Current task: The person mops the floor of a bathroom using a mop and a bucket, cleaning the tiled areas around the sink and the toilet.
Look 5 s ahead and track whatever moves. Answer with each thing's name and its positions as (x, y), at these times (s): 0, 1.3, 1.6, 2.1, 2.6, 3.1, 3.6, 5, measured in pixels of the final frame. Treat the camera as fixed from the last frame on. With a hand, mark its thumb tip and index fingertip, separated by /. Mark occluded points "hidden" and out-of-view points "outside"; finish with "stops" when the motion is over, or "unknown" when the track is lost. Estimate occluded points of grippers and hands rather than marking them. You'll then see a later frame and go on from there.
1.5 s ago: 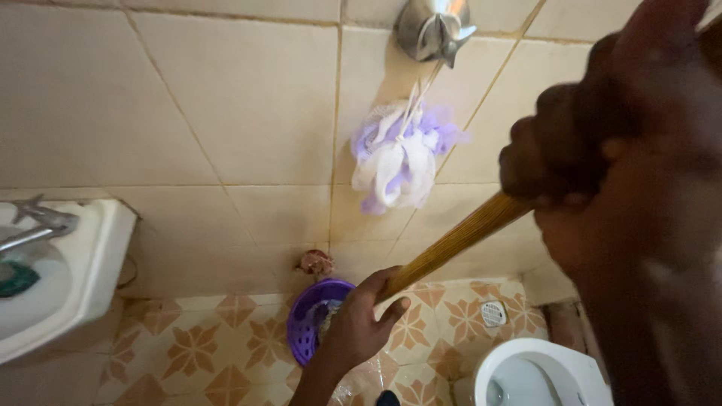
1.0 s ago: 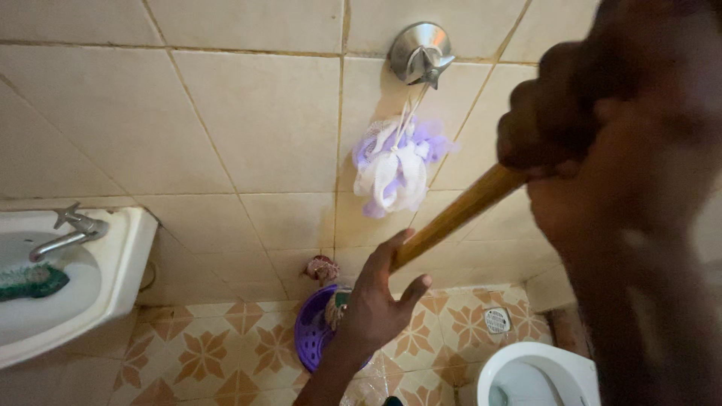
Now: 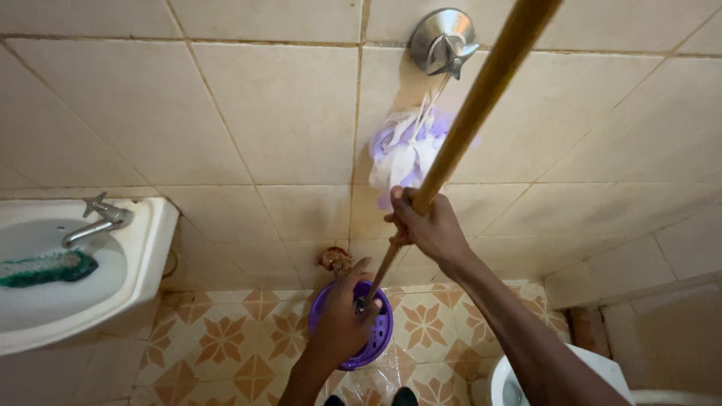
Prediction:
string mop with wooden handle: (434, 183) (425, 190) (423, 173) (360, 178) (198, 228) outside outside outside
left hand: (382, 301)/(368, 259) (369, 304)/(361, 269) (382, 271)/(366, 253) (351, 269)/(351, 252) (251, 275)/(241, 270) (156, 387)/(138, 376) outside outside
right hand: (396, 195)/(394, 213) (385, 196)/(383, 220) (373, 171)/(382, 210) (320, 197)/(340, 192) (202, 286)/(190, 231) outside/(16, 388) outside outside

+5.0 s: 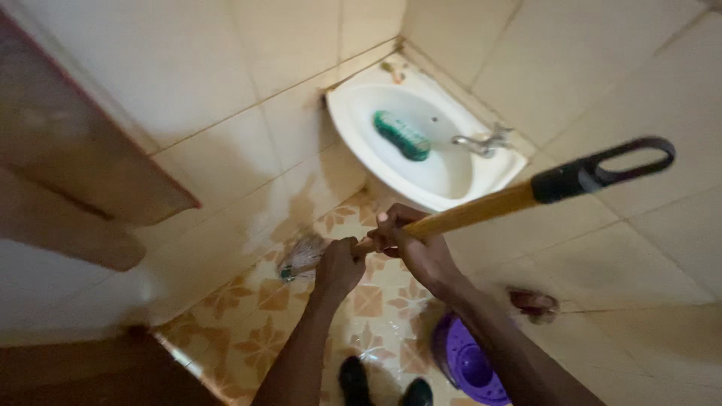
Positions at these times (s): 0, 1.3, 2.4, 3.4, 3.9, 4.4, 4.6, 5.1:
string mop with wooden handle: (434, 224) (446, 227) (415, 261) (628, 240) (593, 310) (543, 375) (555, 354) (633, 331)
left hand: (363, 250)/(355, 239) (427, 228)/(418, 229) (389, 279)/(377, 277) (553, 262)/(538, 268) (549, 314)/(532, 298) (496, 372)/(481, 370) (515, 348)/(491, 350) (546, 298)/(531, 294)
right hand: (381, 216)/(381, 233) (490, 194)/(478, 224) (454, 221)/(461, 246) (654, 224)/(647, 252) (679, 287)/(671, 314) (625, 357)/(648, 387) (640, 332)/(658, 362) (672, 335)/(711, 365)

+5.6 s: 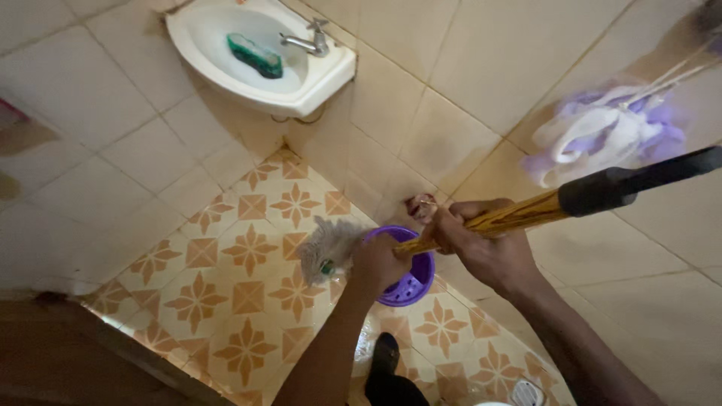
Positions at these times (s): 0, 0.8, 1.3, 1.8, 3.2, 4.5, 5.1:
string mop with wooden handle: (417, 245) (312, 319) (305, 361) (299, 381) (347, 331) (157, 381) (201, 372)
wooden door: (79, 359) (79, 359) (79, 359) outside outside (113, 211) (113, 211)
left hand: (411, 251)/(396, 253) (193, 384)/(162, 373) (123, 405)/outside outside (197, 330)/(144, 282) (155, 360)/(153, 379) (226, 376)/(217, 374)
right hand: (435, 209)/(440, 242) (312, 271)/(325, 296) (302, 316)/(318, 341) (288, 349)/(324, 369) (306, 343)/(327, 362) (116, 397)/(119, 397) (123, 345)/(157, 367)

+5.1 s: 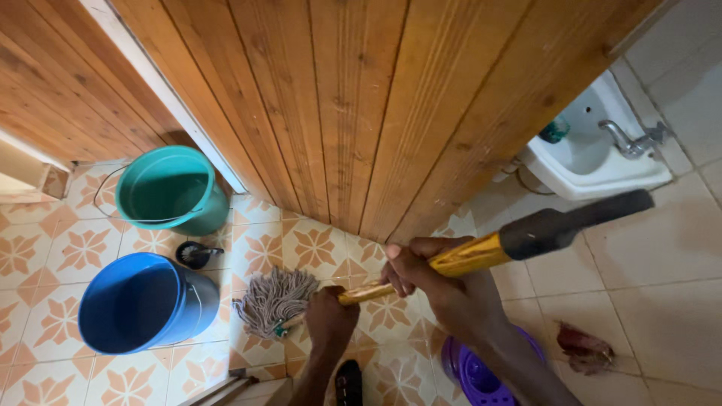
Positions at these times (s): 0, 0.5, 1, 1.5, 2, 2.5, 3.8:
string mop with wooden handle: (370, 292) (328, 263) (380, 275) (497, 306) (658, 334) (632, 326) outside
left hand: (352, 298)/(343, 290) (310, 246)/(304, 252) (344, 280)/(339, 276) (438, 307)/(432, 310) (607, 321)/(585, 316) (546, 320)/(524, 304) outside
right hand: (395, 248)/(407, 285) (355, 286)/(347, 280) (421, 231)/(426, 276) (602, 268)/(614, 313) outside outside outside

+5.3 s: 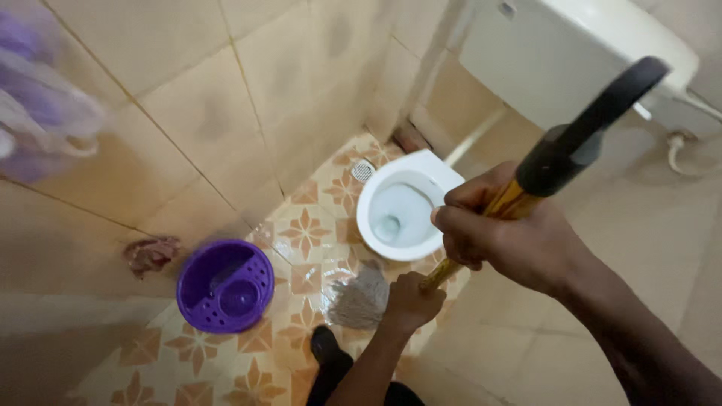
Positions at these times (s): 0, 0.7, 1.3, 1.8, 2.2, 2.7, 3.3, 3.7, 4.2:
string mop with wooden handle: (443, 271) (415, 255) (496, 318) (598, 353) (645, 320) (666, 287) (647, 216) (678, 231) (687, 258)
left hand: (439, 292)/(428, 300) (396, 262)/(392, 257) (444, 312)/(434, 312) (548, 342)/(541, 333) (575, 291)/(570, 282) (585, 288)/(581, 280) (593, 207)/(585, 203) (616, 238)/(610, 233) (595, 266)/(591, 261)
right hand: (437, 216)/(465, 254) (448, 226)/(457, 274) (614, 292)/(624, 353) outside outside outside outside outside outside

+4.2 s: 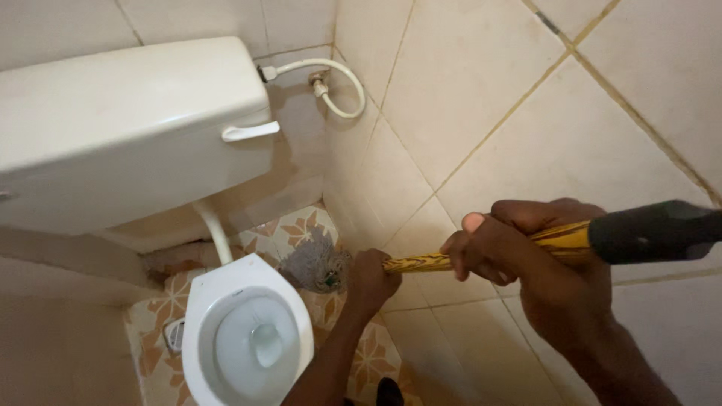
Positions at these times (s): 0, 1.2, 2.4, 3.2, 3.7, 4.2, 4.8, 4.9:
string mop with wooden handle: (426, 263) (422, 301) outside outside outside outside outside outside
left hand: (394, 270)/(387, 265) (385, 292)/(373, 289) outside outside outside outside outside outside
right hand: (479, 218)/(478, 264) (488, 284)/(502, 329) outside unknown

